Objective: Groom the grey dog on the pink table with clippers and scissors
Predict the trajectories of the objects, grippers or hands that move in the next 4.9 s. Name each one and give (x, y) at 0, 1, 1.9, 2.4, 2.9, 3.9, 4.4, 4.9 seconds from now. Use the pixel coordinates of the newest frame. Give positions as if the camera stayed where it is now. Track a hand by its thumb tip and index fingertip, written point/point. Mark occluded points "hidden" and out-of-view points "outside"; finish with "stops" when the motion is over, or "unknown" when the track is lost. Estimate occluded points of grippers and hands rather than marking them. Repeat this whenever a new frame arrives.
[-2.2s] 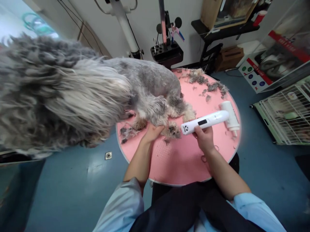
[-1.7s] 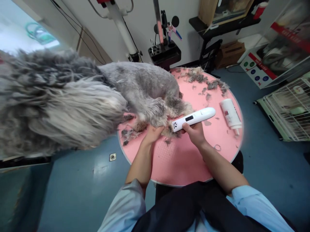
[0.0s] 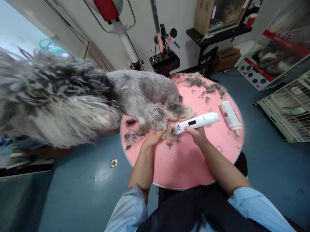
white and black electric clippers: (197, 122) (193, 128) (202, 125) (191, 134) (194, 128) (190, 126) (192, 118) (185, 125)
right hand: (182, 128)/(187, 121) (181, 130)/(183, 130) (191, 131)/(190, 122) (180, 143)/(178, 133) (181, 135)/(184, 125) (182, 136)/(183, 125) (179, 129)/(180, 121) (175, 134)/(177, 124)

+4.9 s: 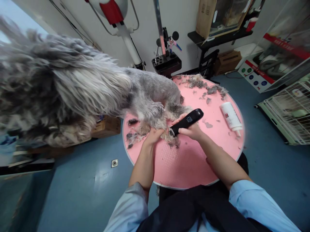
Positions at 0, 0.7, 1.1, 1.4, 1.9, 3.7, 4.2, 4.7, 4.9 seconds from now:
white and black electric clippers: (186, 121) (189, 116) (192, 120) (177, 127) (188, 121) (216, 150) (229, 165) (229, 167) (225, 165)
grey dog: (125, 91) (125, 91) (124, 92) (124, 93) (123, 93) (150, 95) (159, 102) (172, 95) (174, 93)
right hand: (177, 130)/(178, 121) (178, 125)/(179, 119) (182, 125)/(183, 118) (169, 132)/(172, 126) (177, 129)/(177, 125) (218, 145)/(208, 144) (233, 164)/(219, 161) (224, 173)/(218, 166) (217, 173)/(218, 169)

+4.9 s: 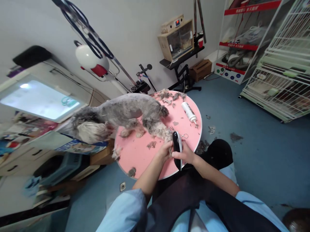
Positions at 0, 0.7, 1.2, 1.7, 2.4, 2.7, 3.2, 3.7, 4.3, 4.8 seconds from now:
white and black electric clippers: (177, 150) (189, 137) (186, 133) (178, 139) (187, 143) (188, 137) (187, 144) (179, 144) (170, 152) (182, 137)
grey dog: (127, 111) (126, 107) (124, 106) (122, 106) stops
left hand: (175, 138)/(176, 143) (156, 122)/(156, 128) (158, 121)/(157, 128) (155, 121)/(154, 128) (152, 121)/(152, 127) stops
right hand: (170, 157)/(173, 155) (189, 137)/(186, 133) (176, 136)/(185, 129) (170, 144)/(176, 134) (177, 146)/(182, 137) (178, 141)/(185, 132) (177, 144)/(185, 138) (167, 145)/(176, 137) (163, 170)/(174, 145) (172, 141)/(178, 132)

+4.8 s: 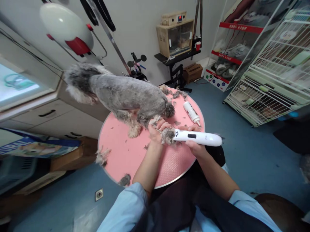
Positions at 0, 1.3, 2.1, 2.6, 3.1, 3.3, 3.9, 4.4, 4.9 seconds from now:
white and black electric clippers: (197, 137) (192, 149) (195, 138) (177, 126) (193, 137) (192, 148) (193, 135) (192, 137) (197, 144)
left hand: (156, 118)/(156, 125) (155, 116)/(155, 124) (152, 116)/(151, 121) (153, 114)/(152, 121) (152, 114)/(152, 120) stops
right hand: (186, 142)/(190, 131) (181, 154)/(181, 143) (183, 146)/(187, 133) (170, 135)/(172, 130) (179, 140)/(188, 132) (174, 147)/(186, 140) (179, 143)/(184, 135) (174, 139)/(185, 131) (180, 145)/(188, 136)

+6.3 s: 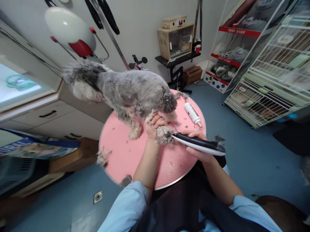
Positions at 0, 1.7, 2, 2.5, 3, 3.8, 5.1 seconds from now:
white and black electric clippers: (199, 144) (199, 155) (213, 150) (230, 186) (231, 189) (215, 177) (216, 186)
grey dog: (130, 90) hidden (141, 93) (138, 88) (137, 89) (133, 88) (131, 87)
right hand: (186, 149)/(190, 138) (200, 142)/(196, 148) (214, 150)/(209, 145) (209, 180)/(224, 174) (203, 176)/(221, 172) (196, 173)/(210, 166) (199, 179)/(216, 168)

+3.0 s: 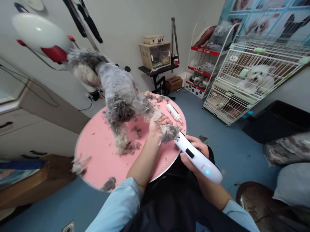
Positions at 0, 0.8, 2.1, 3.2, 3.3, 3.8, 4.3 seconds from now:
white and black electric clippers: (198, 158) (186, 153) (187, 158) (189, 149) (195, 146) (188, 135) (177, 154)
grey dog: (118, 87) (113, 86) (112, 86) stops
left hand: (162, 113)/(158, 118) (161, 112)/(157, 117) (159, 111)/(157, 117) (158, 110)/(157, 116) (158, 111)/(157, 116) (156, 110)/(154, 116) (155, 110)/(154, 114)
right hand: (179, 155)/(190, 146) (174, 154)/(182, 144) (174, 157)/(187, 146) (177, 148)/(184, 139) (179, 145)/(185, 135) (183, 140)/(184, 129) (172, 153)/(168, 146)

